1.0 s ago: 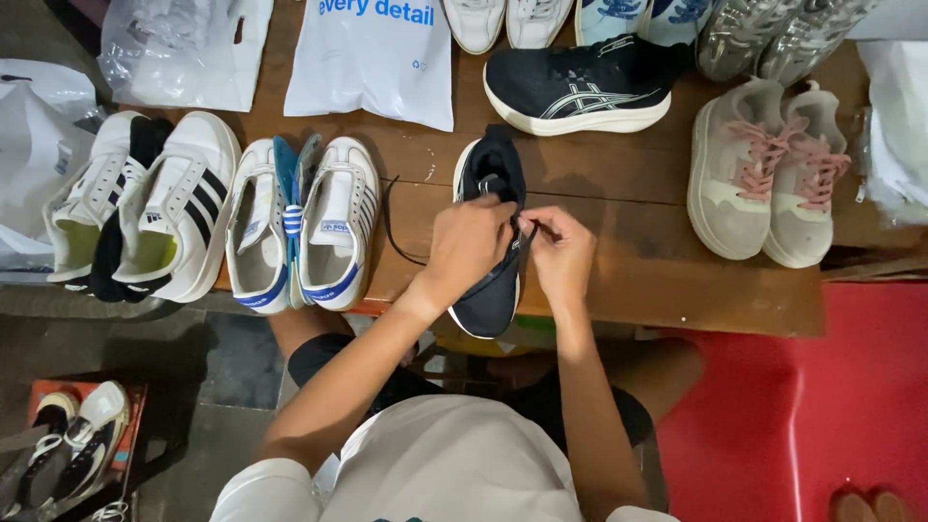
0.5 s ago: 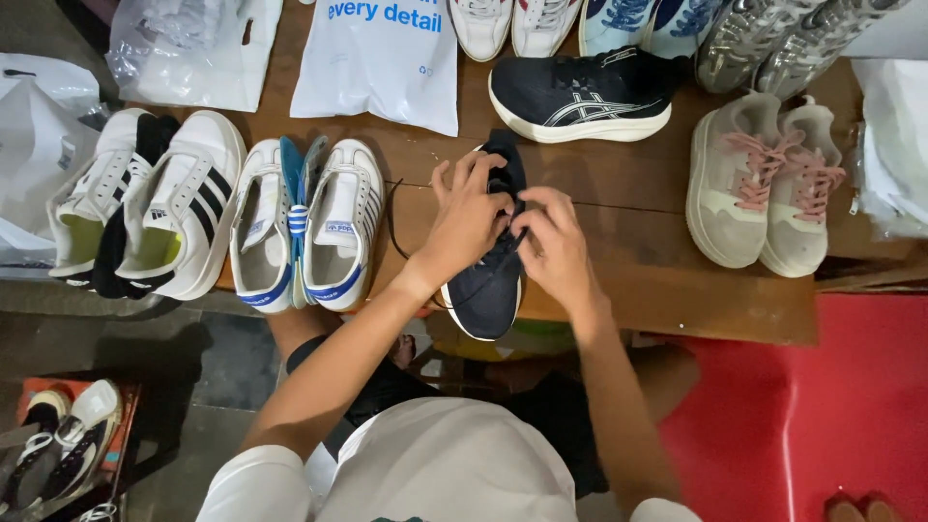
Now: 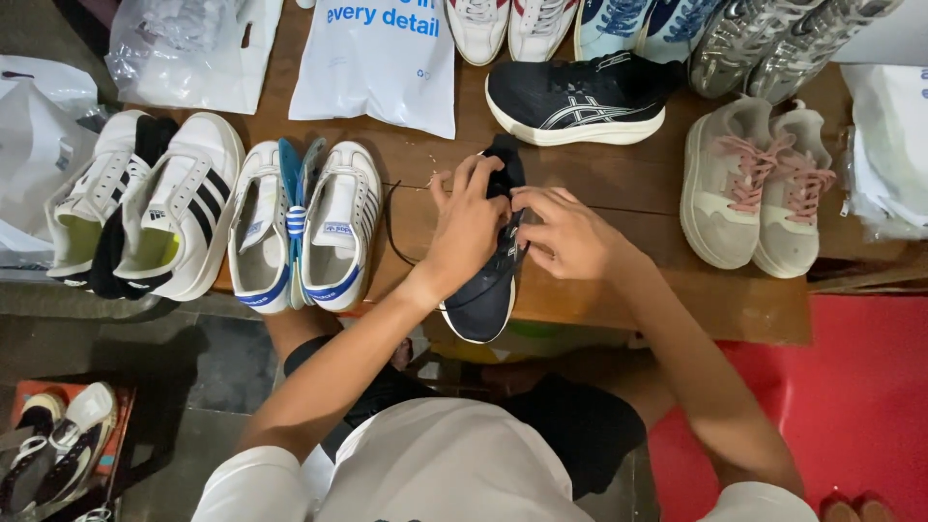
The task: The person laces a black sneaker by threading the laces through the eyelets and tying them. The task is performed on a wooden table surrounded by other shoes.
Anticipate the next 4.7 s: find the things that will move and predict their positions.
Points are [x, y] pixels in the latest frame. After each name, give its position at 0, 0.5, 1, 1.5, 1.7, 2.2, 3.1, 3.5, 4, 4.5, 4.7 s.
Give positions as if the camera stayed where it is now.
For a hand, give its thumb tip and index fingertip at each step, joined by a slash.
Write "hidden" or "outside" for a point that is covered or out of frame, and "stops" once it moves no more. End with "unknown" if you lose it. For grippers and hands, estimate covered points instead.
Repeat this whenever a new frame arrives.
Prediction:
black shoelace: [505, 244] [490, 237] [439, 208] [407, 211] [401, 213] [392, 213] [386, 214] [386, 212] [397, 213] [403, 196] [429, 199]
left hand: [500, 218]/[501, 224] [473, 214]/[475, 217] [338, 181]/[340, 172] [259, 187]/[258, 187] [245, 191]/[247, 191] [208, 188]/[204, 182] [190, 192]/[192, 188] [209, 185]/[213, 180] [234, 195]/[238, 191] [236, 139]/[238, 135] [362, 122]/[367, 129]
right hand: [528, 247]/[529, 244] [537, 252]/[535, 249] [547, 249]/[552, 251] [528, 241]/[526, 239] [528, 238]/[519, 236] [514, 239]/[505, 217] [512, 227]/[511, 216] [501, 202]/[511, 203] [520, 198]/[522, 201] [488, 191]/[478, 172] [458, 182]/[429, 125]

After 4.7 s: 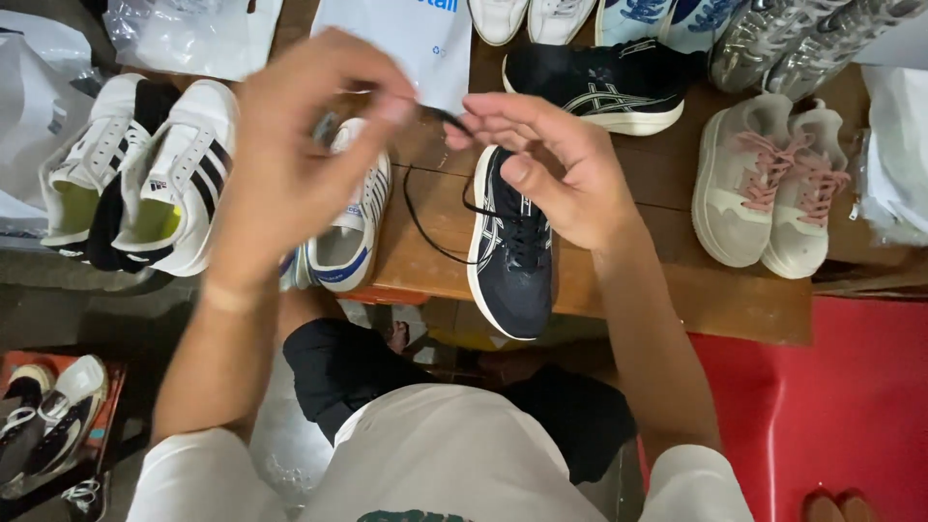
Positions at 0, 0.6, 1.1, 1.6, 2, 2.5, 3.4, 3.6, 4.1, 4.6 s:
black shoelace: [467, 181] [604, 250] [580, 255] [539, 241] [531, 236] [525, 234] [453, 169] [441, 176] [420, 174] [420, 176]
left hand: [404, 95]/[407, 103] [500, 207]/[509, 200] [520, 216]/[521, 207] [521, 211]/[523, 206] [517, 212]/[523, 198] [520, 206]/[516, 203] [318, 119]/[325, 125] [276, 122]/[286, 129] [237, 117]/[241, 134] [218, 110]/[226, 127]
right hand: [501, 165]/[469, 103] [824, 181]/[801, 170] [646, 203]/[633, 198] [551, 213]/[550, 205] [539, 210]/[537, 204] [534, 211]/[533, 204] [551, 220]/[543, 202] [546, 209]/[534, 194] [540, 214]/[530, 205] [541, 216]/[535, 201]

